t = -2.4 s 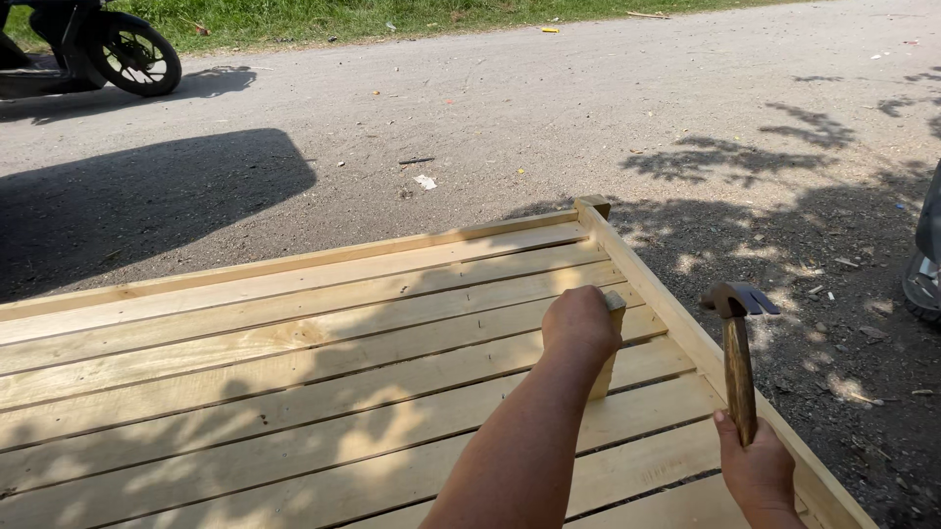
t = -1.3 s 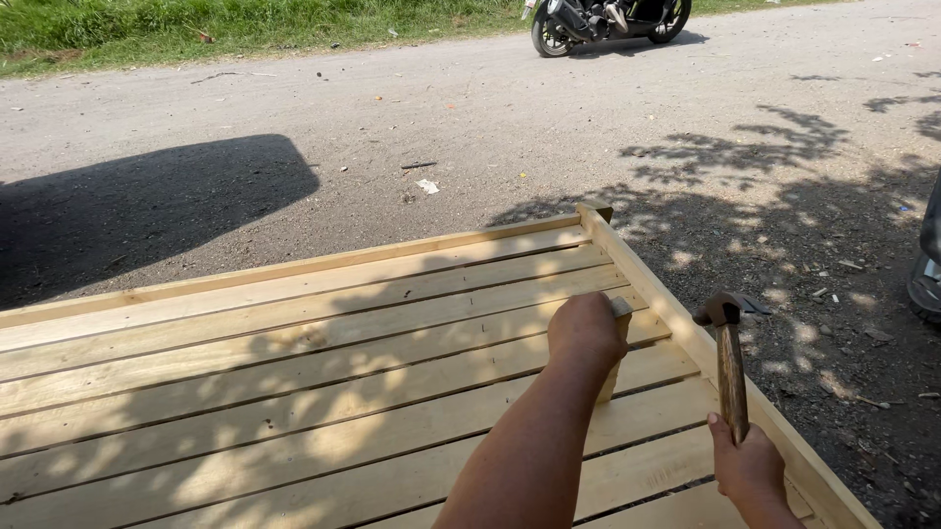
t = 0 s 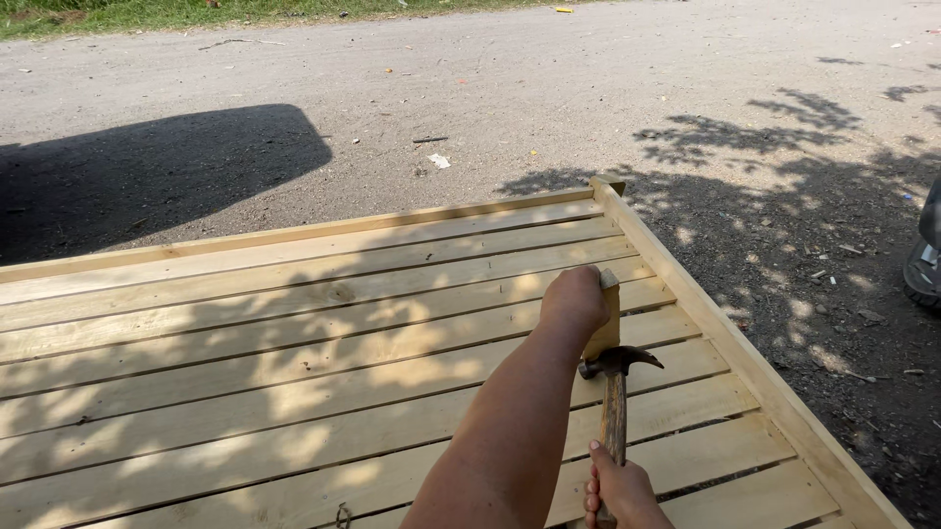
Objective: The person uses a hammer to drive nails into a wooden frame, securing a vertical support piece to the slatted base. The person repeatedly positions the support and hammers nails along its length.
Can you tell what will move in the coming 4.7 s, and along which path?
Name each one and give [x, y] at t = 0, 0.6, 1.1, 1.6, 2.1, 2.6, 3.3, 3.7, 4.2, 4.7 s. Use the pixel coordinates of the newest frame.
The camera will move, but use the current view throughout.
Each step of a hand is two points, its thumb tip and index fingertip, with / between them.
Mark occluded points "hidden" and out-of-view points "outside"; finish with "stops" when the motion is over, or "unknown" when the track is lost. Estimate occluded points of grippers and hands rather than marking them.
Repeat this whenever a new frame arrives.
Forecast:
claw hammer with wooden handle: [615, 419] [560, 397] [560, 390] [562, 394] [561, 403] [560, 404] [560, 394] [564, 382] [562, 409] [574, 398]
left hand: [596, 305]/[596, 289] [582, 324]/[577, 293] [590, 320]/[587, 291] [594, 320]/[589, 291] [596, 318]/[597, 291] [592, 319]/[589, 286] [592, 319]/[589, 287] [591, 323]/[587, 292] [591, 314]/[597, 296] [592, 312]/[597, 294]
right hand: [593, 443]/[600, 474] [558, 443]/[576, 456] [553, 425]/[569, 437] [555, 429]/[571, 443] [554, 433]/[573, 447] [558, 438]/[579, 458] [558, 436]/[576, 458] [558, 425]/[575, 441] [560, 437]/[578, 452] [557, 411]/[587, 434]

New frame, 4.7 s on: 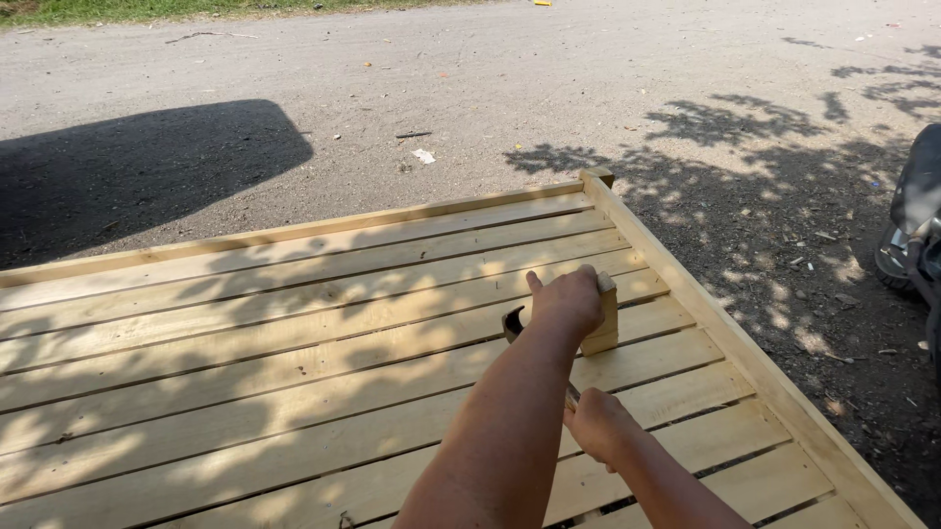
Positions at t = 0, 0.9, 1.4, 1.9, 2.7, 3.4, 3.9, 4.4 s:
claw hammer with wooden handle: [569, 391] [561, 381] [513, 341] [503, 337] [504, 343] [545, 392] [529, 375] [530, 377]
short wooden block: [603, 317] [597, 318] [620, 310] [602, 321] [609, 314] [592, 318] [565, 252] [557, 265]
left hand: [585, 306]/[589, 287] [584, 312]/[588, 291] [624, 292]/[618, 272] [603, 305]/[597, 286] [615, 298]/[604, 278] [598, 316]/[588, 291] [563, 246]/[554, 228] [546, 261]/[548, 249]
right hand: [553, 404]/[583, 426] [550, 391]/[575, 409] [534, 385]/[555, 400] [534, 384]/[545, 387] [531, 429]/[549, 410] [545, 416]/[569, 427] stops

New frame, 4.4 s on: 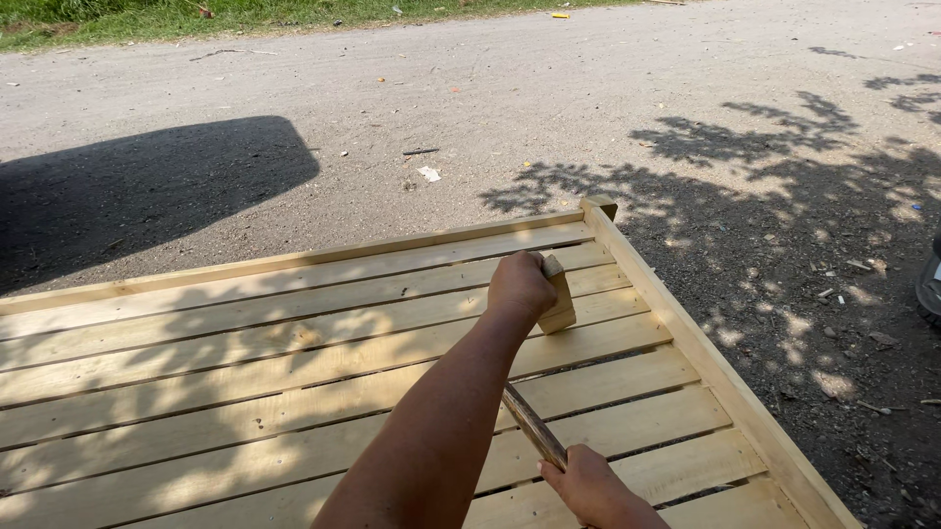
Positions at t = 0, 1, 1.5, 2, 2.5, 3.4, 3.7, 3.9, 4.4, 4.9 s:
claw hammer with wooden handle: [526, 416] [624, 352] [603, 327] [608, 320] [618, 302] [598, 341] [662, 327] [666, 349] [658, 382] [663, 370]
short wooden block: [556, 297] [556, 294] [563, 302] [563, 301] [566, 297] [566, 305] [576, 298] [573, 293] [580, 298] [583, 297]
left hand: [544, 293]/[546, 280] [547, 285]/[543, 266] [560, 288]/[542, 261] [569, 298]/[542, 266] [565, 295]/[539, 260] [566, 307]/[546, 278] [561, 290]/[565, 279] [578, 285]/[575, 284] [584, 284]/[574, 284] [579, 299]/[575, 291]
right hand: [537, 464]/[566, 471] [614, 400]/[631, 415] [600, 373]/[621, 392] [602, 371]/[620, 390] [610, 355]/[624, 373] [590, 375]/[594, 396] [640, 365]/[644, 390] [655, 383]/[666, 407] [661, 425]/[682, 430] [663, 409]/[669, 401]

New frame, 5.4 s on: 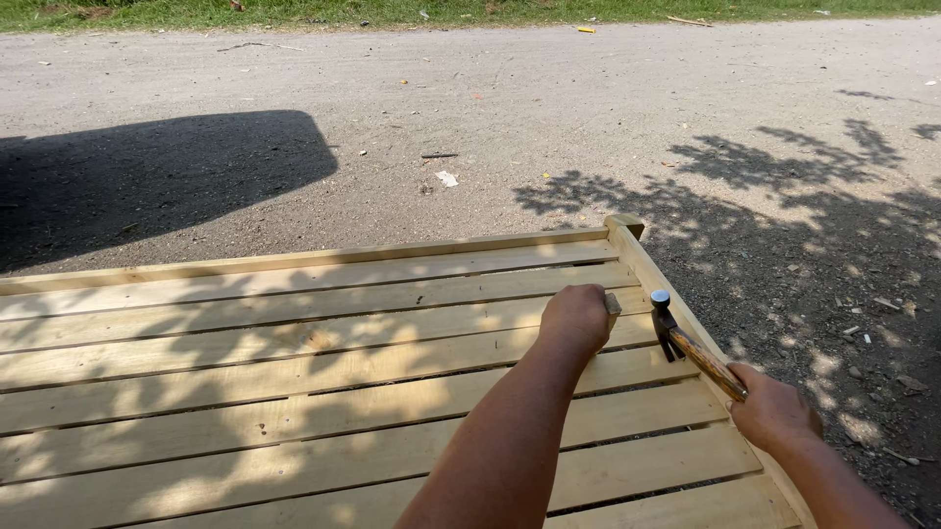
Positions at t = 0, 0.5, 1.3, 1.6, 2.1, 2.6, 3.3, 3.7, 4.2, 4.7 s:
claw hammer with wooden handle: [704, 361] [718, 356] [715, 360] [712, 360] [719, 368] [723, 373] stops
right hand: [733, 403]/[731, 369] [737, 394]/[745, 361] [754, 398]/[739, 376] [751, 398]/[738, 375] [745, 409]/[747, 375] [747, 417]/[753, 385] stops

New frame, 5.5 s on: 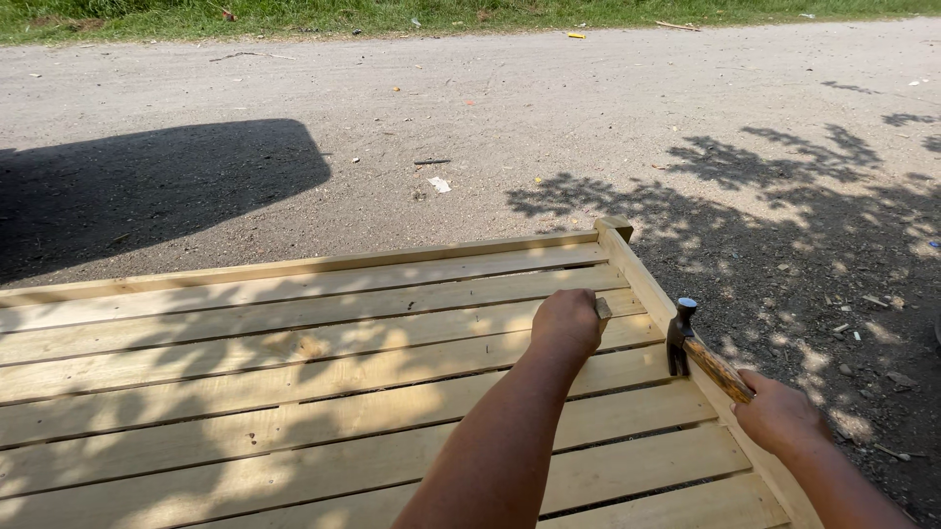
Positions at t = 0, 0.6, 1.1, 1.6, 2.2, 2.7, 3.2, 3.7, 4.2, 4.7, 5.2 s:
claw hammer with wooden handle: [716, 367] [668, 362] [658, 435] [655, 442] [649, 445] [679, 409] [674, 356] [711, 359] [732, 347] [746, 339] [730, 384]
short wooden block: [601, 317] [590, 324] [558, 333] [611, 307] [617, 321] [635, 317] [630, 317] [632, 317] [631, 315] [639, 319] [645, 324]
left hand: [594, 319]/[592, 315] [578, 325]/[583, 315] [535, 332]/[546, 315] [590, 308]/[594, 290] [604, 320]/[602, 304] [631, 321]/[624, 303] [632, 320]/[619, 296] [635, 322]/[621, 300] [634, 326]/[622, 303] [638, 331]/[626, 310] [633, 335]/[631, 319]
right hand: [736, 405]/[742, 372] [676, 399]/[688, 374] [650, 472]/[660, 484] [647, 489]/[661, 500] [642, 496]/[653, 506] [656, 437]/[664, 450] [652, 388]/[664, 415] [707, 393]/[718, 423] [725, 375]/[725, 403] [738, 368]/[728, 389] [723, 398]/[714, 432]

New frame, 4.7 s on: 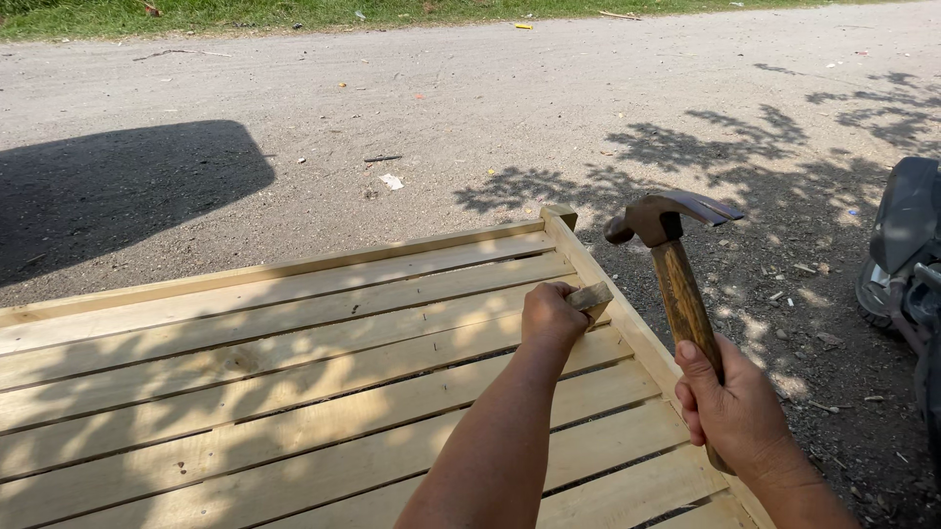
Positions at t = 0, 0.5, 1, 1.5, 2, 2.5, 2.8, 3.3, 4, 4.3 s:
claw hammer with wooden handle: [687, 316] [677, 360] [667, 379] [667, 402] [648, 423] [645, 413] [627, 418] [615, 418] [533, 372] [534, 393]
short wooden block: [591, 304] [597, 308] [561, 310] [558, 308] [532, 315] [502, 309] [462, 311] [429, 315] [433, 324] [437, 327]
left hand: [590, 316]/[579, 296] [587, 320]/[584, 304] [561, 287]/[532, 266] [555, 271]/[525, 268] [497, 277]/[472, 284] [503, 296]/[497, 270] [462, 293]/[454, 268] [435, 286]/[434, 272] [425, 305]/[428, 286] [433, 311]/[435, 292]
right hand: [680, 344]/[673, 365] [670, 374]/[665, 407] [668, 401]/[661, 431] [673, 428]/[666, 456] [644, 453]/[650, 474] [637, 440]/[650, 464] [616, 438]/[636, 454] [607, 444]/[622, 463] [533, 396]/[541, 421] [533, 410]/[548, 433]

